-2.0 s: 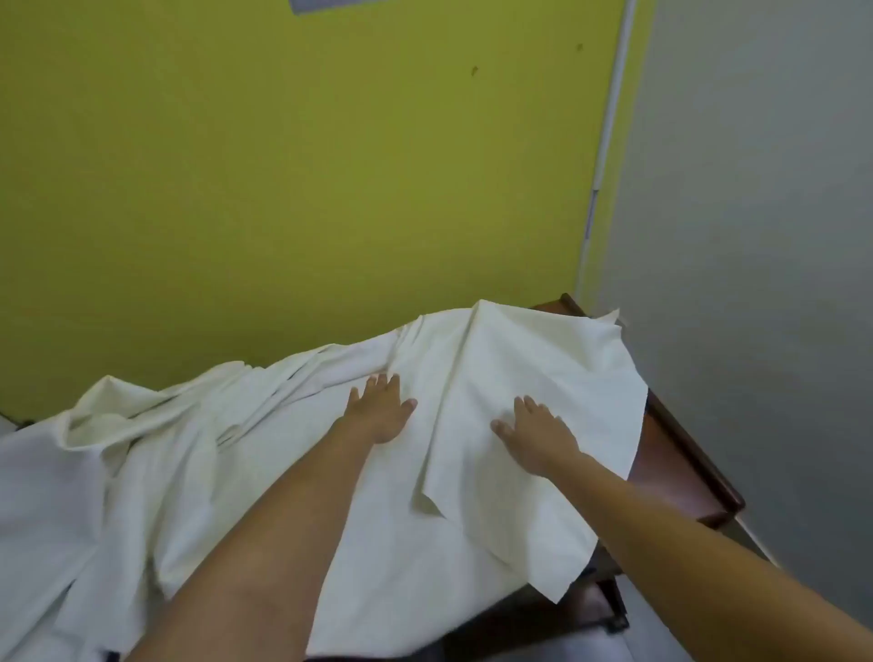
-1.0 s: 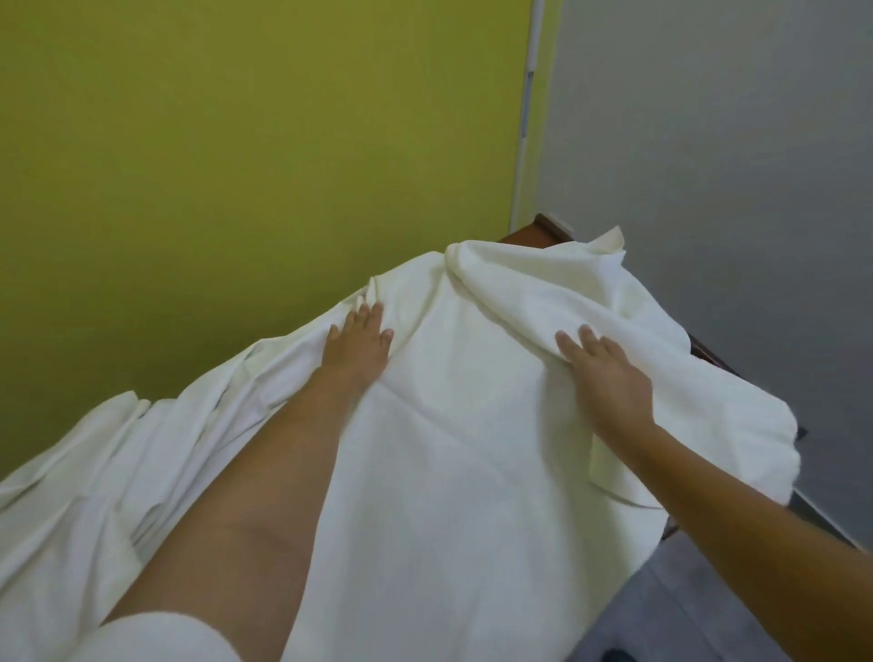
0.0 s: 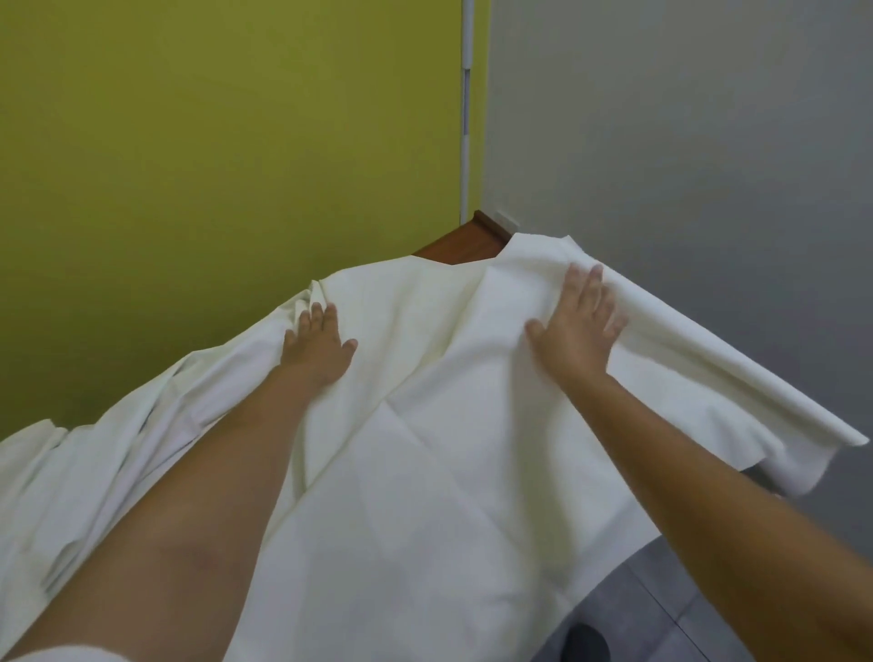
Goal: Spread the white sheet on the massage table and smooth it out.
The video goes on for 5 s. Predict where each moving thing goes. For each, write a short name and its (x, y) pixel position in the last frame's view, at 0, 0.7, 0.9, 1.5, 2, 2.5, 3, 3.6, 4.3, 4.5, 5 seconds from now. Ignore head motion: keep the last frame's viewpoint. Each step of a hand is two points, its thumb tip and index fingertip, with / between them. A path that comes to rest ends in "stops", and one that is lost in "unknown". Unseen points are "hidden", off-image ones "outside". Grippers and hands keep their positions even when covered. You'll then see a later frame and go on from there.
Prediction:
white sheet: (402, 457) (404, 462) (394, 456) (390, 461) (392, 464) (386, 473) (389, 512) (450, 451) (425, 438) stops
left hand: (350, 337)/(325, 304) (356, 341)/(332, 306) (353, 343)/(334, 309) (383, 337)/(350, 308) (379, 351)/(355, 320) (374, 354)/(353, 323) (389, 401)/(361, 369) (449, 357)/(409, 334) (402, 348)/(367, 329) stops
right hand: (539, 323)/(578, 269) (722, 392)/(711, 387) (778, 465)/(764, 465) (677, 360)/(701, 333) (797, 361)/(795, 368) (678, 323)/(659, 320) (492, 387)/(478, 340) (503, 219)/(495, 208) (485, 218)/(478, 215) (505, 201)/(490, 201) (477, 227)/(485, 217)

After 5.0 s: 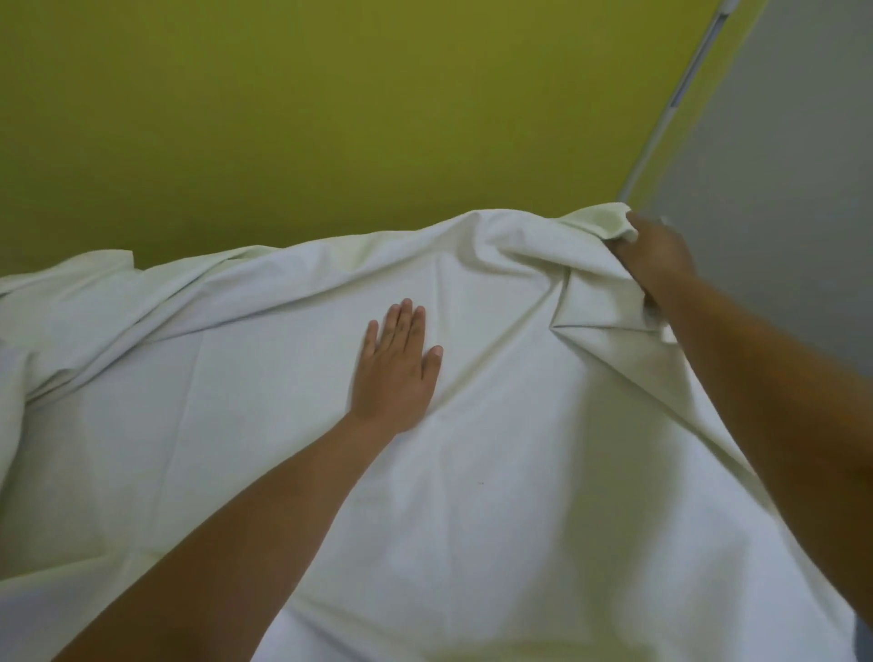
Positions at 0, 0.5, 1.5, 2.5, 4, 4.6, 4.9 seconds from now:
white sheet: (416, 450) (413, 444) (427, 426) (379, 411) (422, 423) (422, 417) (426, 425)
left hand: (432, 347)/(416, 306) (432, 344)/(416, 302) (481, 319)/(469, 276) (550, 468)/(559, 409) (562, 476)/(568, 414) (574, 482)/(580, 417) (574, 482)/(581, 417)
right hand: (608, 238)/(627, 229) (597, 204)/(636, 193) (586, 249)/(599, 228) outside outside outside outside

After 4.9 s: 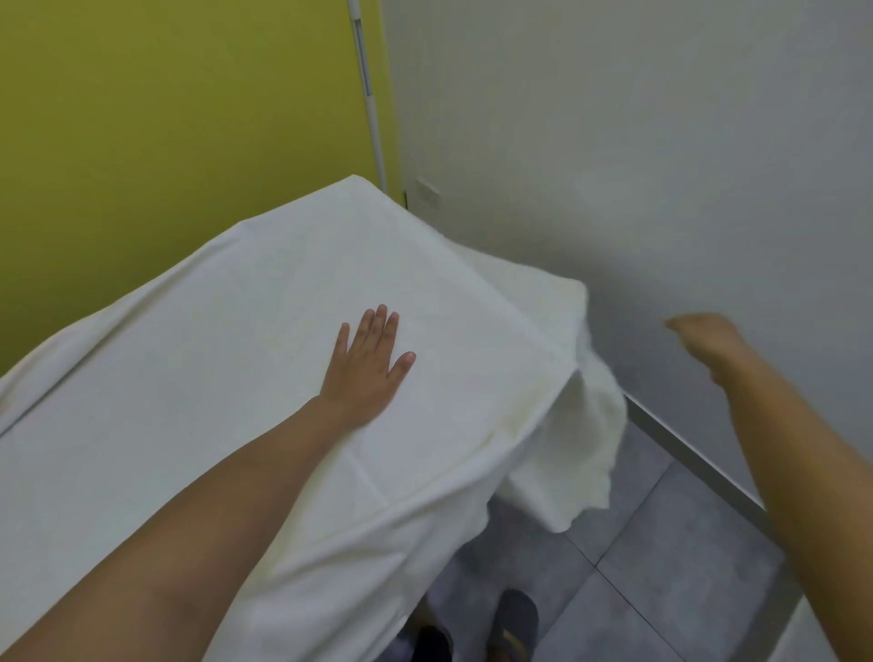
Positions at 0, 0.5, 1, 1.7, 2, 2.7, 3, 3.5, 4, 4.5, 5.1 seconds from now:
white sheet: (280, 382) (270, 387) (241, 390) (224, 436) (203, 441) (205, 449) (204, 456) (188, 431) (281, 414) (266, 391) (308, 391)
left hand: (406, 353)/(390, 312) (408, 353)/(390, 312) (381, 351)/(368, 310) (254, 331)/(230, 302) (245, 331)/(223, 302) (140, 314)/(88, 318) (173, 319)/(135, 306) (317, 349)/(288, 319) (458, 357)/(424, 322) (430, 282)/(394, 261) (422, 242)/(377, 242)
right hand: (661, 319)/(675, 330) (535, 330)/(533, 336) (545, 333)/(565, 315) (463, 321)/(472, 289) (314, 431)/(334, 388) (382, 601)/(362, 522) (400, 496)/(406, 441) (459, 506)/(447, 459) (585, 466)/(563, 444) (574, 311)/(558, 288) (516, 221)/(497, 201)

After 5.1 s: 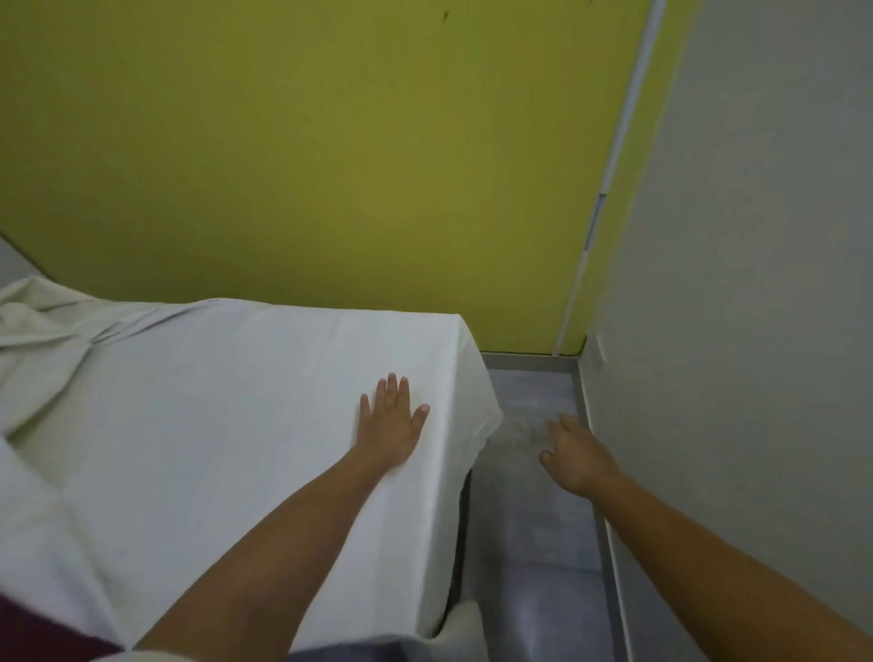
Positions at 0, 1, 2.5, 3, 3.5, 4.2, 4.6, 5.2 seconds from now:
white sheet: (232, 444) (294, 395) (314, 381) (311, 386) (309, 387) (312, 384) (319, 373) (301, 389)
left hand: (422, 405)/(400, 378) (436, 335)/(413, 322) (433, 335)/(415, 317) (436, 332)/(417, 316) (440, 331)/(419, 316) (407, 331)/(390, 316) stops
right hand: (541, 451)/(550, 418) (499, 357)/(490, 348) (510, 356)/(503, 351) (522, 367)/(524, 369) (521, 355)/(523, 359) (512, 374)/(515, 380) (543, 396)/(540, 401) (479, 356)/(473, 351)

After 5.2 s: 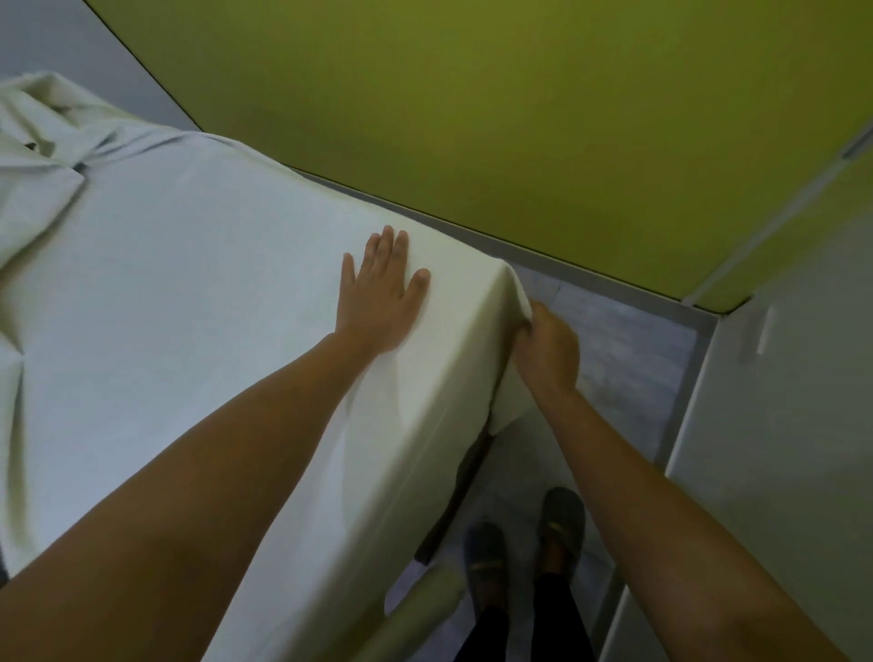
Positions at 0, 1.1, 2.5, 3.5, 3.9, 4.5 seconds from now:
white sheet: (225, 321) (96, 413) (119, 441) (111, 419) (132, 412) (118, 420)
left hand: (417, 270)/(397, 233) (270, 491)/(261, 427) (202, 567)/(210, 486) (217, 530)/(220, 462) (223, 523)/(225, 457) (225, 523)/(225, 455)
right hand: (528, 324)/(525, 310) (481, 610)/(483, 579) outside outside outside outside/(382, 659)

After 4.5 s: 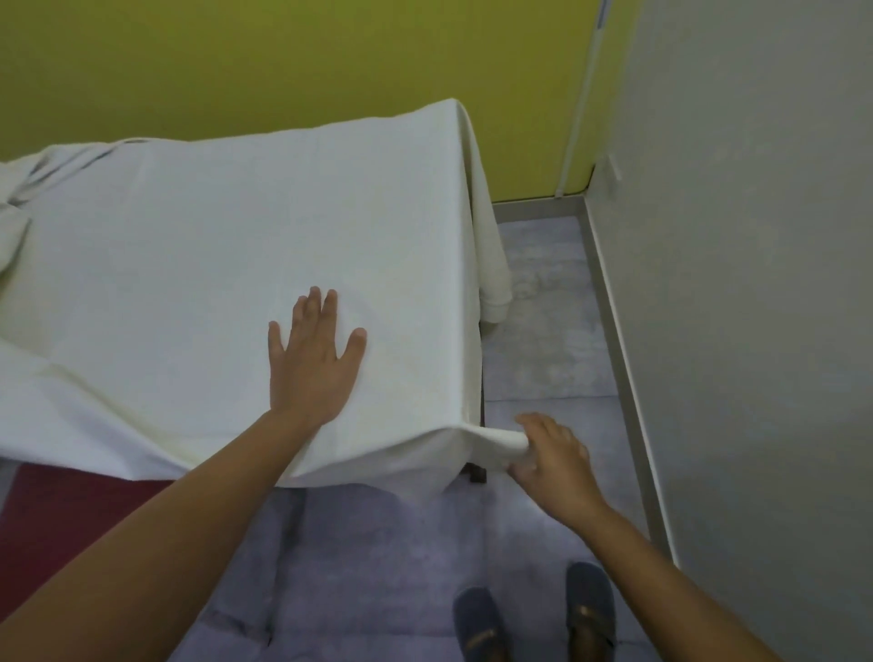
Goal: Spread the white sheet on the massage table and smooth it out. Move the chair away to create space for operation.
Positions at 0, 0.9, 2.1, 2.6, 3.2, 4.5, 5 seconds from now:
white sheet: (225, 287) (225, 288) (218, 292) (170, 301) (120, 311) stops
right hand: (507, 460)/(514, 420) (520, 501)/(527, 495) (520, 469)/(526, 481) unknown

